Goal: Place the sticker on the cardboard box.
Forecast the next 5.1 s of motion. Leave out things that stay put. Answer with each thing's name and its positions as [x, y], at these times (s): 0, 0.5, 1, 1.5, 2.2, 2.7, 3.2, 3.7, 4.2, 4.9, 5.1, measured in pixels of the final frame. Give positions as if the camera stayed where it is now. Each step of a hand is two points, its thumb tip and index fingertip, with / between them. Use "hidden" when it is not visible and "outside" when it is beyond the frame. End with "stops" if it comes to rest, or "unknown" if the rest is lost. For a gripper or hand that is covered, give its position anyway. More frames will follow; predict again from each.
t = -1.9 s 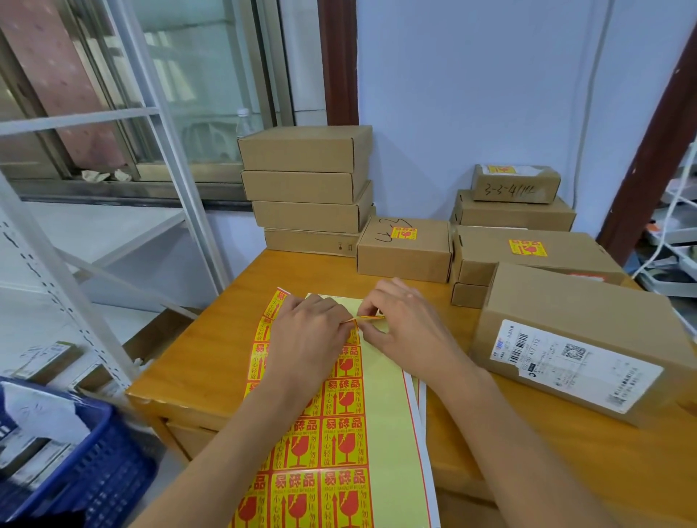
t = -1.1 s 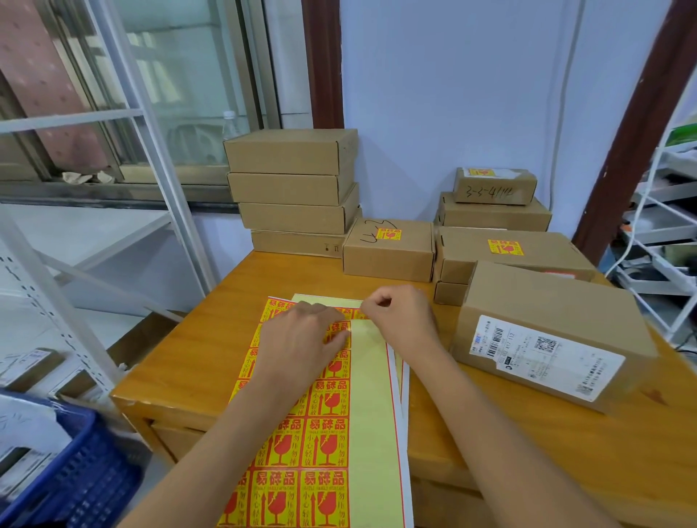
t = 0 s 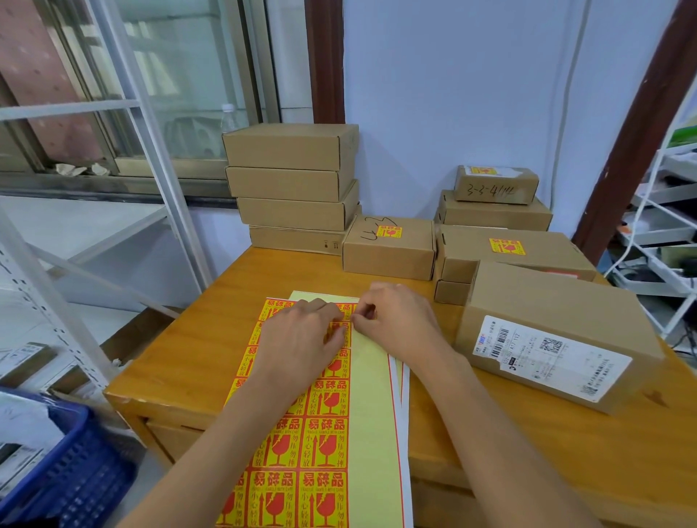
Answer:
sheet of yellow and red fragile stickers: [318, 409] [318, 401] [321, 381] [328, 361] stops
yellow and red fragile sticker: [363, 314] [368, 275] [374, 271] [438, 282] [499, 275] [512, 309] [510, 316] [514, 317] [513, 319] [505, 304] [499, 298]
cardboard box with large white shipping label: [559, 333] [559, 333] [559, 333] [559, 333] [522, 325] [545, 339] [540, 336] [548, 336] [548, 333] [547, 329] [541, 327]
left hand: [345, 319]/[341, 309] [342, 318]/[341, 316] [350, 310]/[355, 291] [480, 287]/[488, 280] [531, 242]/[535, 240] [555, 290]/[534, 264] [568, 334]/[538, 288] [559, 329]/[546, 299] [559, 332]/[548, 303] [537, 301]/[532, 292] [524, 293]/[526, 288]
right hand: [351, 310]/[354, 318] [382, 261]/[381, 273] [393, 259]/[388, 269] [505, 284]/[520, 277] [580, 266]/[598, 291] [576, 301]/[592, 327] [574, 314]/[590, 335] [575, 314]/[597, 335] [583, 318]/[601, 308] [567, 303]/[557, 290] [556, 293]/[548, 287]

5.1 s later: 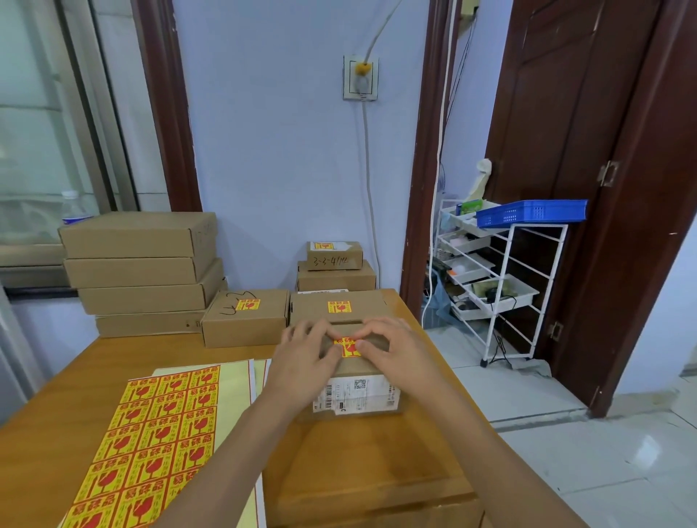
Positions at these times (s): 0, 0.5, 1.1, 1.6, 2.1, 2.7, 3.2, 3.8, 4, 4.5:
yellow and red fragile sticker: [347, 347] [255, 265] [255, 265] [255, 265] [255, 265] [255, 265] [255, 265] [255, 265] hidden hidden
cardboard box with large white shipping label: [354, 368] [324, 318] [251, 222] [260, 258] [243, 257] stops
pair of stacked flat cardboard boxes with fragile sticker: [340, 307] [340, 307] [340, 307] [340, 307] [338, 318] [340, 323] [363, 324] [317, 262] [286, 236] [262, 232]
left hand: [338, 345]/[339, 340] [307, 333]/[286, 296] [251, 228]/[240, 225] [264, 265]/[255, 270] [306, 313]/[298, 326] [300, 342]/[286, 345] [319, 334]/[308, 339] [271, 270]/[259, 286] [239, 241]/[232, 253] [221, 239]/[216, 242]
right hand: [356, 341]/[352, 338] [352, 333]/[371, 298] [273, 237]/[283, 223] [286, 264]/[290, 268] [370, 301]/[376, 298] [363, 334]/[366, 334] [387, 331]/[398, 331] [348, 275]/[355, 271] [308, 242]/[317, 242] [304, 226]/[303, 227]

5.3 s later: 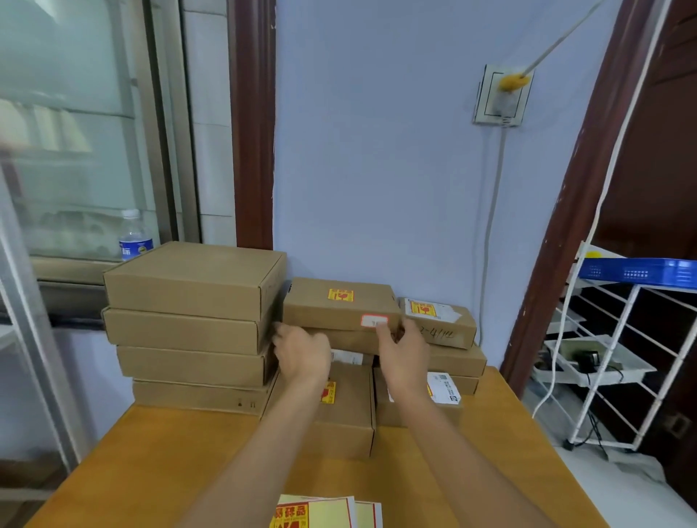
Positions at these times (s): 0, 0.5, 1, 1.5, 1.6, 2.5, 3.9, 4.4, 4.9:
plain flat cardboard box: [197, 279] [197, 279] [197, 279] [197, 279] [197, 279] [197, 279] [201, 281] [453, 483] outside
left hand: [310, 341]/[270, 321] [331, 333]/[303, 307] [334, 412]/[339, 378] [337, 453]/[333, 395] [336, 453]/[331, 395] [332, 442]/[325, 420] [81, 284]/[37, 282] outside outside
right hand: [381, 320]/[383, 322] [389, 317]/[395, 320] [416, 409]/[410, 395] [416, 443]/[415, 394] [411, 438]/[413, 388] [416, 444]/[418, 396] [271, 302]/[328, 244] outside outside

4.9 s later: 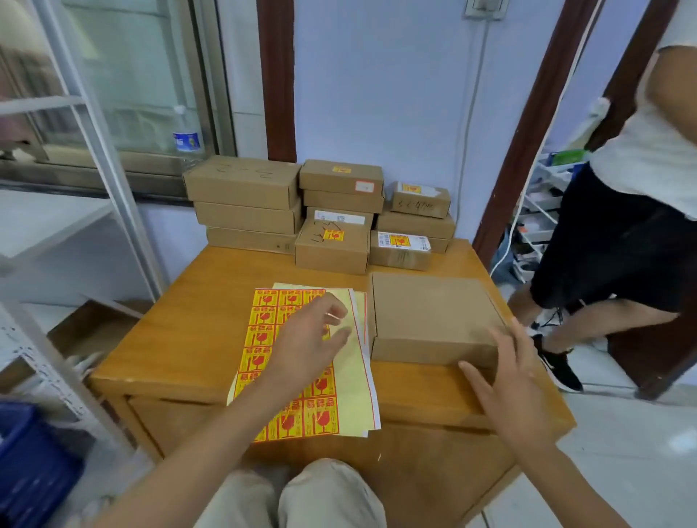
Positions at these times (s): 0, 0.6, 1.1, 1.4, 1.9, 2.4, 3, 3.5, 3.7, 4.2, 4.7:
sheet of yellow and red fragile stickers: [305, 359] [309, 369] [319, 398] [315, 403] [307, 395] [307, 384] [309, 374] [310, 362] [299, 353] [293, 336] [293, 336]
yellow and red fragile sticker: [315, 296] [315, 296] [314, 296] [309, 296] [310, 294] [318, 249] [310, 245] [307, 248] [335, 235] [447, 277] [447, 294]
left hand: [346, 329]/[343, 319] [294, 301]/[287, 279] [305, 303]/[303, 292] [305, 300]/[301, 286] [308, 301]/[297, 276] [309, 301]/[299, 268] [297, 293]/[293, 296] [297, 294]/[294, 291] [309, 296]/[305, 284] [431, 277]/[426, 276] [434, 280]/[435, 287]
right hand: [463, 364]/[484, 332] [331, 302]/[326, 289] [310, 305]/[312, 296] [305, 306]/[305, 298] [307, 295]/[309, 299] [321, 243]/[323, 251] [318, 229]/[310, 238] [318, 243]/[305, 233] [346, 232]/[334, 220] [453, 280]/[460, 288] [452, 291]/[459, 301]

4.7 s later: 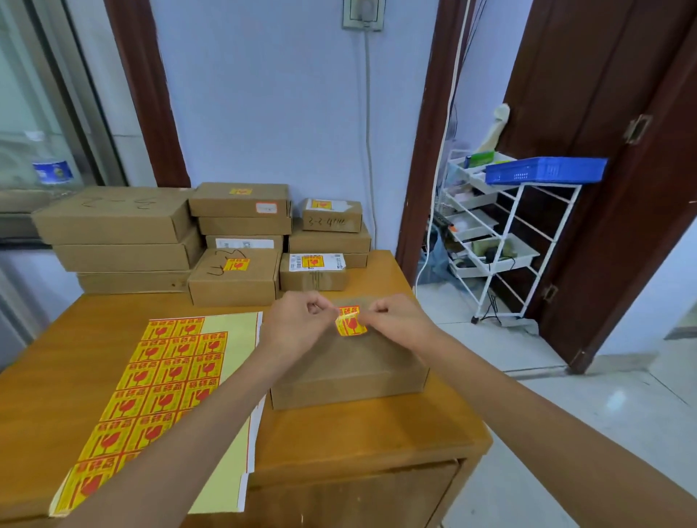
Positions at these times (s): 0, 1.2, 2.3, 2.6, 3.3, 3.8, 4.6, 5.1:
yellow and red fragile sticker: [350, 321] [338, 331] [337, 333] [337, 333] [335, 330] [335, 330] hidden hidden
left hand: [335, 307]/[336, 315] [327, 318]/[323, 323] [337, 332]/[330, 323] [332, 325]/[331, 319] [341, 326]/[334, 307] [339, 328]/[337, 317] [171, 426]/[180, 386] [127, 370]/[124, 330]
right hand: [357, 316]/[363, 327] [347, 323]/[355, 335] [342, 327]/[338, 323] [347, 328]/[340, 323] [342, 327]/[338, 318] [341, 329]/[340, 318] [302, 395]/[310, 335] [248, 350]/[253, 284]

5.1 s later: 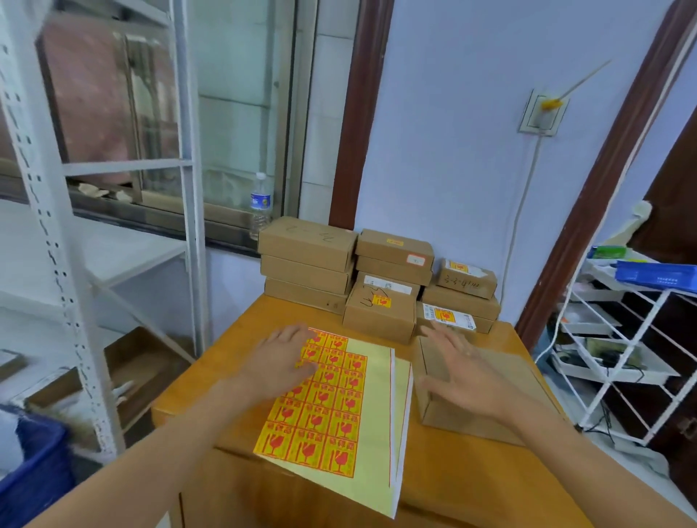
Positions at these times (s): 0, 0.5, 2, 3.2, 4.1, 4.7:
sheet of yellow and red fragile stickers: [332, 403] [332, 403] [332, 403] [332, 403] [335, 419] [336, 416]
flat cardboard box marked 3-2: [308, 242] [307, 243] [512, 471] [519, 443] stops
left hand: [318, 363]/[315, 331] [277, 266]/[249, 237] outside/[429, 519] [335, 385]/[339, 371] [342, 359]/[343, 341] [343, 360]/[344, 341]
right hand: [415, 377]/[423, 323] [345, 261]/[353, 250] outside [437, 415]/[437, 392] [351, 357]/[348, 347] [351, 355]/[346, 348]

